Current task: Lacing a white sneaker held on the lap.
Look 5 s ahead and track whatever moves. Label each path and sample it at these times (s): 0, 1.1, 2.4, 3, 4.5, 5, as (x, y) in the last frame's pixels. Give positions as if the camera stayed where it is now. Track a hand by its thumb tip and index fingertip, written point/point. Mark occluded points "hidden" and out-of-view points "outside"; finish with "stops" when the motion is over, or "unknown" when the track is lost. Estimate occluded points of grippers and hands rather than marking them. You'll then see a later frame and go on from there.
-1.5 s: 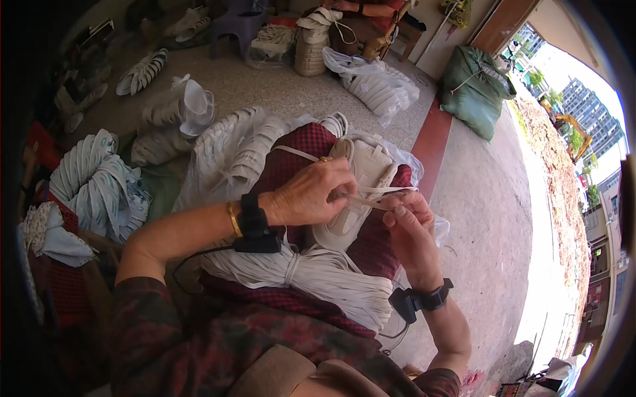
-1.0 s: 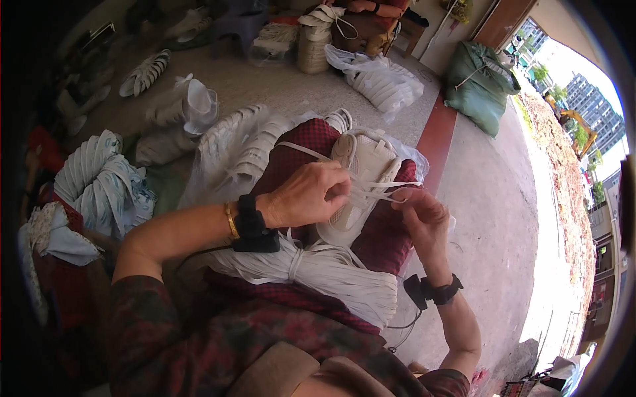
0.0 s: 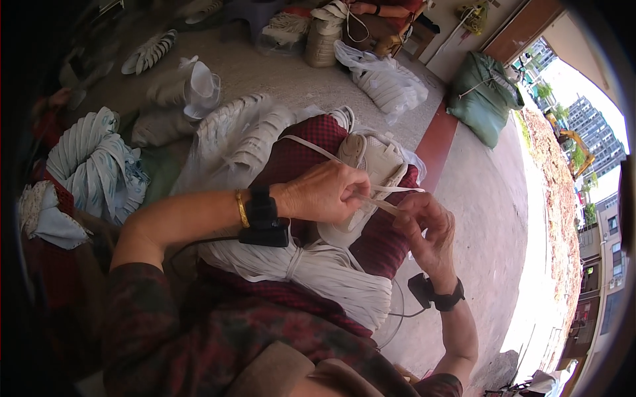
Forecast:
white shoelace: (378, 195) (368, 188) (355, 184) (353, 174) (366, 187) (412, 221)
left hand: (357, 206)/(360, 197) (333, 152)/(318, 148) (327, 178)/(345, 163) (315, 148)/(323, 123) (212, 73)/(218, 69) unknown
right hand: (404, 212)/(405, 208) (396, 224)/(398, 205) (379, 200)/(381, 188) (375, 196)/(376, 184) (507, 224)/(505, 222) (584, 306)/(589, 297)

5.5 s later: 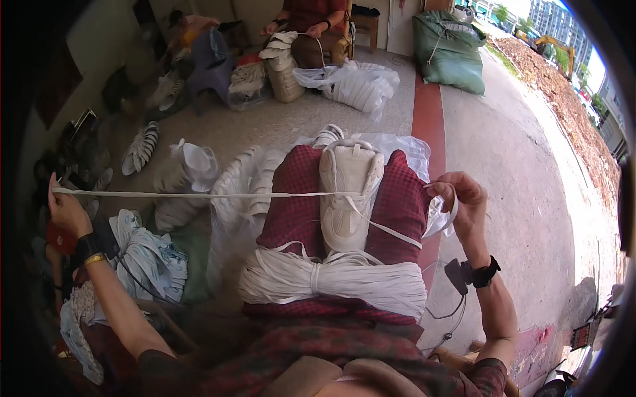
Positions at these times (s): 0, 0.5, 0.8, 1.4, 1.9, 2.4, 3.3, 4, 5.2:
white shoelace: (344, 196) (347, 196) (342, 196) (348, 197) (356, 199) (353, 195) (351, 190) (348, 186) (357, 181)
left hand: (58, 182)/(56, 172) (310, 175)/(313, 167) (327, 189)/(330, 183) (330, 187)/(341, 178) (328, 187)/(329, 188) (359, 164)/(358, 166) (393, 63)/(399, 82) (305, 56)/(313, 64) (340, 207)/(338, 168)
right hand: (440, 187)/(441, 186) (383, 195)/(385, 193) (374, 199)/(374, 192) (379, 196)/(372, 180) (383, 192)/(379, 193) (380, 130)/(373, 144) (373, 151)/(372, 153) (404, 135)/(404, 165) (404, 175)/(403, 166)

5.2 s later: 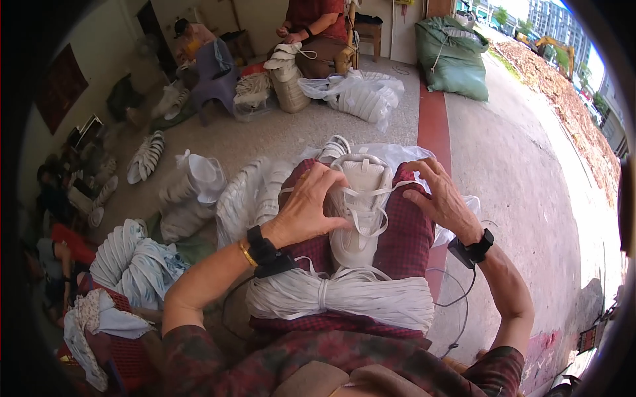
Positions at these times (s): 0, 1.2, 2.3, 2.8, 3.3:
white shoelace: (364, 195) (354, 200) (358, 198) (361, 199) (351, 211)
left hand: (346, 221)/(344, 181) (285, 186)/(274, 192) (303, 186)/(305, 171) (230, 174)/(237, 170) (88, 177)/(89, 168)
right hand: (412, 188)/(410, 179) (393, 206)/(385, 191) (409, 200)/(410, 193) (476, 182)/(471, 178) (603, 175)/(601, 167)

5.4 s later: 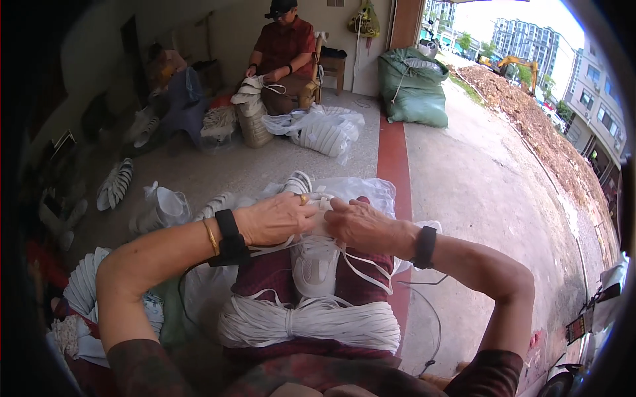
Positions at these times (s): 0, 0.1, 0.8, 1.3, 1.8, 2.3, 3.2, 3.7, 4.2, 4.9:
white shoelace: (348, 254) (349, 252) (321, 238) (305, 242) (310, 242) (312, 241) (303, 239) (302, 239) (300, 236) (328, 241)
white sneaker: (316, 248) (317, 248) (320, 246) (320, 246) (320, 247) (318, 247) (302, 249) (301, 253) (301, 253) (320, 249)
left hand: (298, 236)/(303, 228) (293, 234)/(296, 230) (329, 181)/(326, 190) (264, 213)/(275, 213) (265, 240)/(271, 238) (273, 247)/(279, 246) (272, 249)/(278, 247) (272, 247)/(277, 246) (268, 252)/(274, 249) (313, 228)/(313, 225)
right hand: (345, 239)/(343, 236) (350, 236)/(343, 239) (336, 163)/(329, 182) (336, 222)/(332, 218) (342, 222)/(347, 224) (336, 224)/(342, 219) (321, 218)/(325, 218) (329, 228)/(323, 221) (246, 195)/(252, 194) (339, 201)/(339, 202)

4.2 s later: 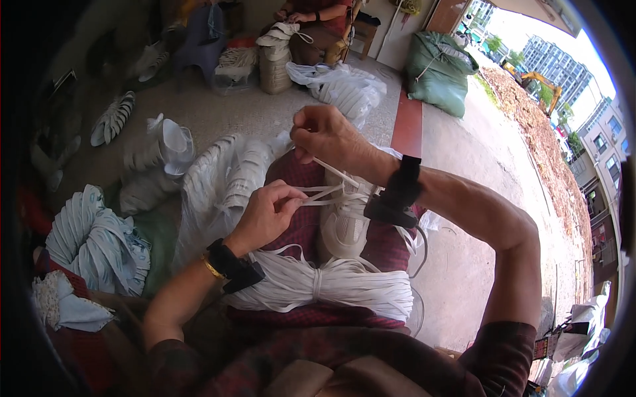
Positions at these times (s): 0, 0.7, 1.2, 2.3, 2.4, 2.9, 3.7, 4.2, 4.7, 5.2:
white shoelace: (340, 189) (366, 199) (367, 208) (346, 195) (347, 194) (346, 196) (356, 205) (354, 200) (361, 192) (350, 193)
white sneaker: (346, 210) (358, 206) (361, 205) (353, 202) stops
left hand: (297, 201)/(303, 199) (353, 183)/(354, 179) (340, 187)/(341, 183) (336, 183)/(332, 173) (338, 184)/(334, 176) (337, 184)/(337, 177) (349, 177)/(350, 167) (342, 175)/(339, 171) (339, 159)/(335, 157) (287, 140)/(283, 140)
right hand: (291, 134)/(296, 134) (388, 161)/(387, 161) (380, 181)/(379, 166) (360, 191)/(369, 172) (360, 190)/(369, 172) (358, 191)/(367, 172) (369, 183)/(370, 176) (369, 182)/(367, 175) (472, 199)/(469, 196) (403, 183)/(400, 186)

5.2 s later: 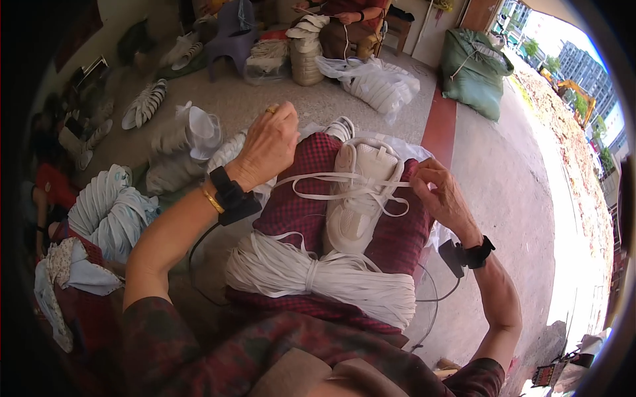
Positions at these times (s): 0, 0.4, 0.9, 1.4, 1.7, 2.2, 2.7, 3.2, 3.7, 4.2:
white shoelace: (358, 187) (373, 188) (375, 190) (369, 185) (365, 184) (360, 178) (356, 177) (356, 181) (359, 182) (362, 182)
left hand: (296, 129)/(291, 129) (330, 202)/(339, 182) (343, 195)/(345, 186) (346, 194)/(338, 184) (347, 188)/(344, 168) (287, 130)/(278, 133) (335, 173)/(341, 151) (345, 192)/(344, 155) (348, 190)/(346, 154) (348, 179)/(338, 159)
right hand: (416, 180)/(414, 184) (477, 191)/(477, 194) (473, 194)/(476, 203) (489, 189)/(493, 203) (485, 186)/(492, 191) (410, 196)/(388, 174) (380, 199)/(377, 187) (386, 203)/(381, 194) (386, 209)/(380, 201) (395, 200)/(378, 176)

